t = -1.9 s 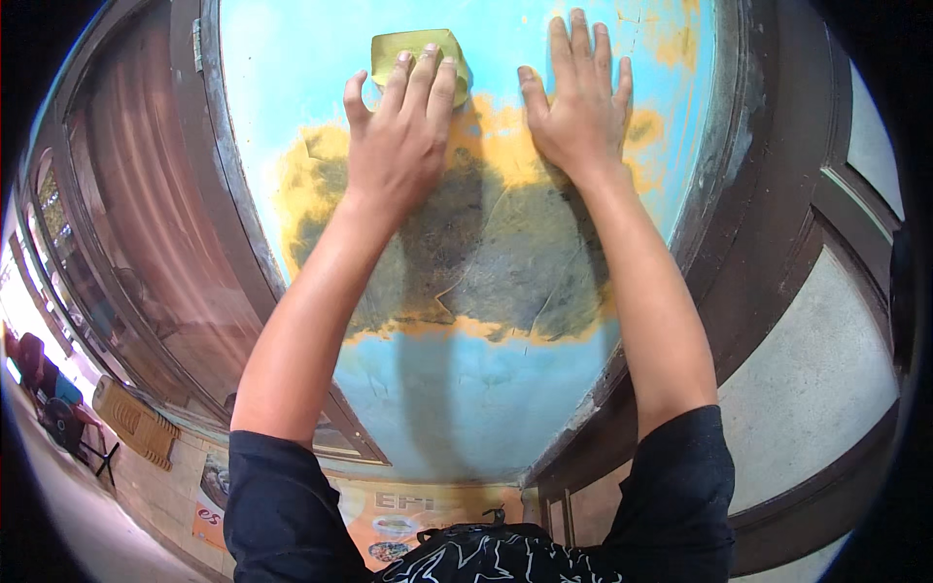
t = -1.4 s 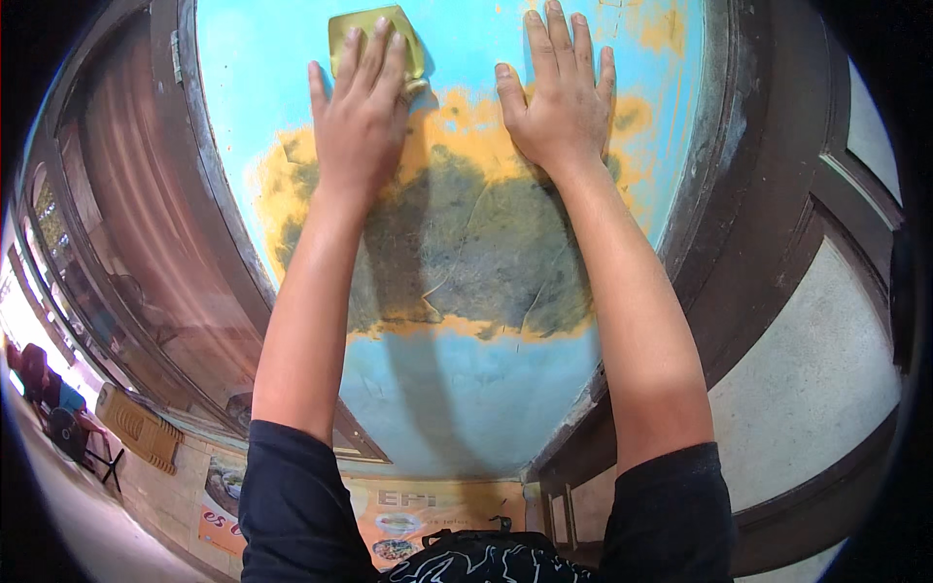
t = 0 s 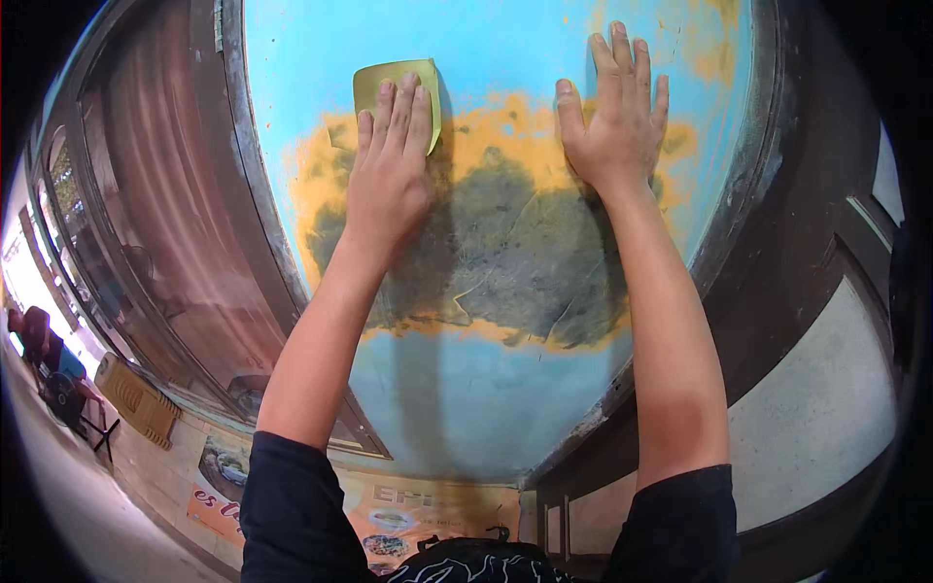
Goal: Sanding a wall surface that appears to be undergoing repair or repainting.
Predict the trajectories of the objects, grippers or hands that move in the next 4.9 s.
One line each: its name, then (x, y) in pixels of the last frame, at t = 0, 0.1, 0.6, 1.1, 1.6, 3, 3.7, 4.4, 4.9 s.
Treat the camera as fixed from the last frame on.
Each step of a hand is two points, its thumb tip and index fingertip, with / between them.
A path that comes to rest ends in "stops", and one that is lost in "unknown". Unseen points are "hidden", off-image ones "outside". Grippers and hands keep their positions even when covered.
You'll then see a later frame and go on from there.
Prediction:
yellow-green sandpaper sheet: (397, 105) (396, 103) (394, 94) (369, 94) (338, 73) (256, 124) (240, 71) (289, 93) (308, 99)

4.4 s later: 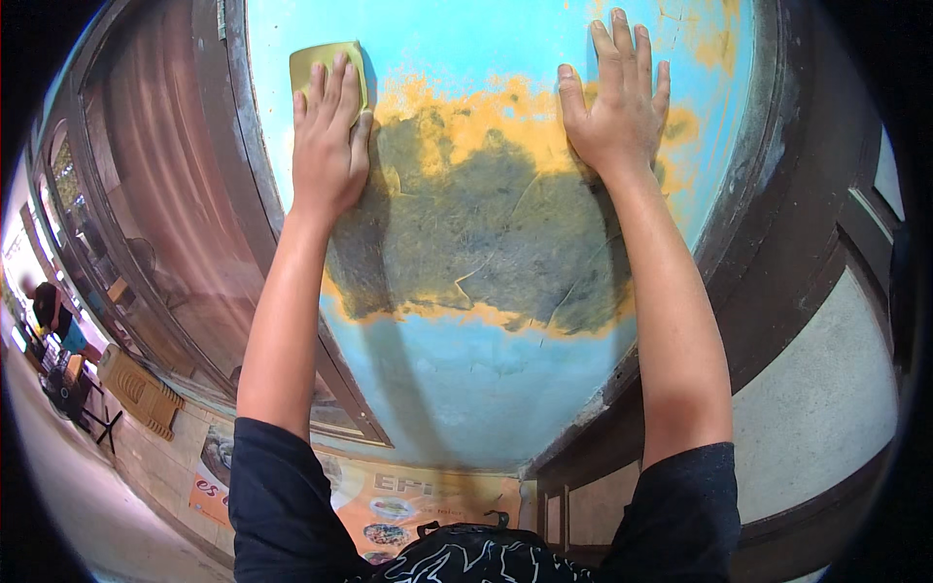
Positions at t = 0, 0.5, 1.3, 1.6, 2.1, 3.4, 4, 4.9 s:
yellow-green sandpaper sheet: (328, 82) (346, 88) (374, 28) (384, 74) hidden (420, 38) (422, 60) (462, 42)
left hand: (362, 106)/(353, 57) (377, 115)/(371, 63) (411, 64)/(402, 12) (427, 104)/(415, 52) unknown

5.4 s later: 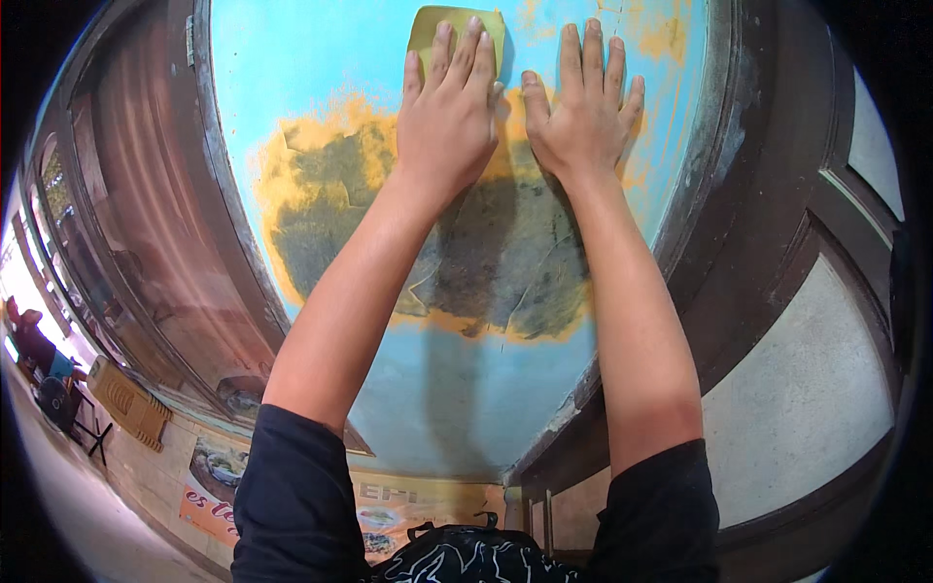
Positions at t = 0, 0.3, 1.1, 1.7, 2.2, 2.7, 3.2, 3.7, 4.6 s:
yellow-green sandpaper sheet: (455, 48) (466, 74) (468, 30) (416, 28) (369, 43) (336, 54) (302, 77) (271, 101) (253, 167)
left hand: (497, 93)/(486, 39) (506, 107)/(492, 55) (512, 78)/(495, 29) (460, 68)/(446, 15) (415, 67)/(395, 20) (378, 78)/(362, 28) (339, 102)/(327, 52) (309, 126)/(299, 77) (286, 192)/(274, 147)

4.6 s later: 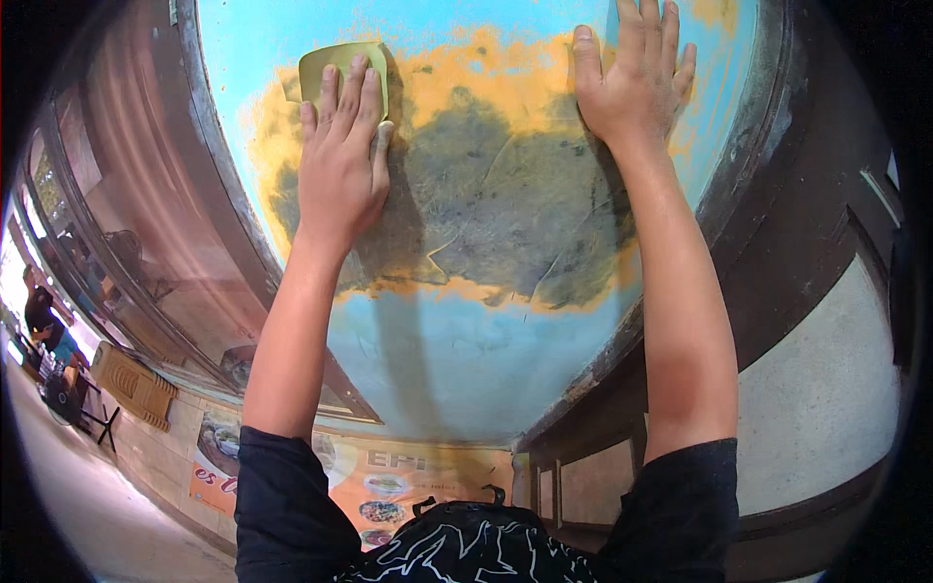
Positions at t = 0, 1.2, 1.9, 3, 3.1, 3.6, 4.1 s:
yellow-green sandpaper sheet: (344, 83) (285, 22) outside (262, 20) (275, 40) (308, 40) (330, 11)
left hand: (383, 116)/(376, 62) (319, 53)/(315, 1) (312, 26)/outside (293, 46)/(284, 5) (303, 62)/(295, 21) (343, 66)/(331, 22) (365, 38)/outside

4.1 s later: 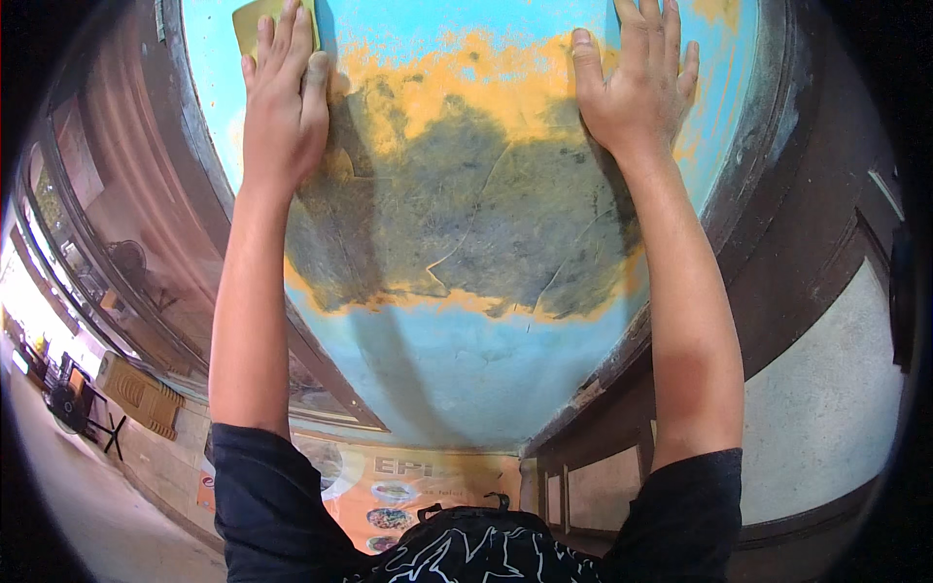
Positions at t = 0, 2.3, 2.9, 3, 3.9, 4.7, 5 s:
yellow-green sandpaper sheet: (276, 32) (391, 40) outside (431, 13) outside (509, 58) outside
left hand: (316, 58)/(304, 8) (443, 83)/(433, 18) (484, 45)/outside (486, 67)/outside (526, 60)/outside (564, 108)/(550, 36) (600, 38)/outside
right hand: (587, 39)/outside (565, 39)/outside unknown

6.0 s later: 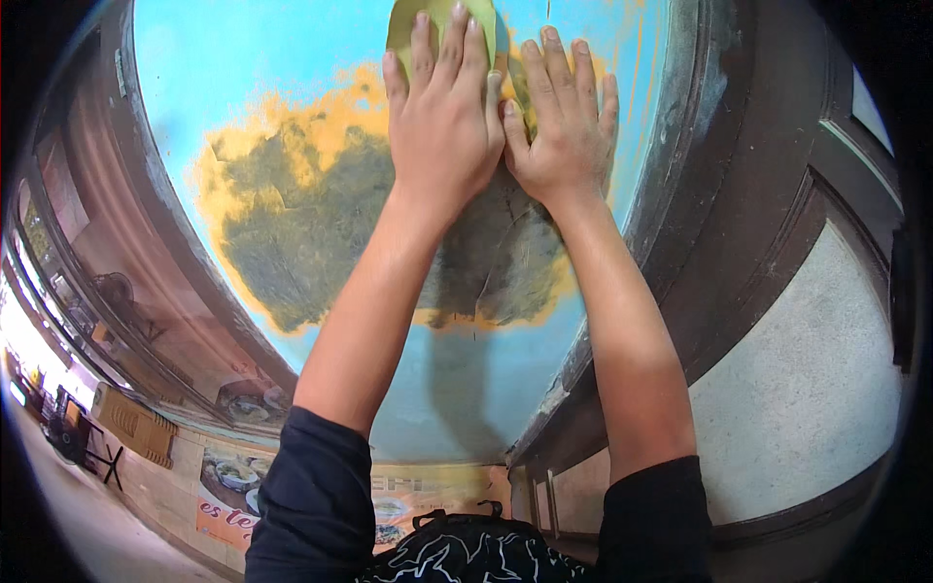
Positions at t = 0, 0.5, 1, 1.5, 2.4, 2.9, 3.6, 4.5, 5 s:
yellow-green sandpaper sheet: (442, 36) (411, 24) (347, 19) (318, 23) (294, 53) (265, 61) (230, 92) (171, 112) (159, 136)
left hand: (492, 84)/(474, 26) (463, 62)/(445, 7) (396, 33)/outside (363, 33)/outside (344, 85)/(326, 32) (311, 75)/(294, 27) (268, 117)/(251, 74) (205, 129)/(193, 92) (192, 148)/(178, 114)
right hand: (507, 104)/(524, 45) (505, 99)/(525, 40) (502, 94)/(518, 37) (505, 94)/(520, 38) (500, 96)/(515, 40) (494, 97)/(508, 43) (488, 96)/(500, 43) (489, 96)/(501, 43) (491, 92)/(506, 36)

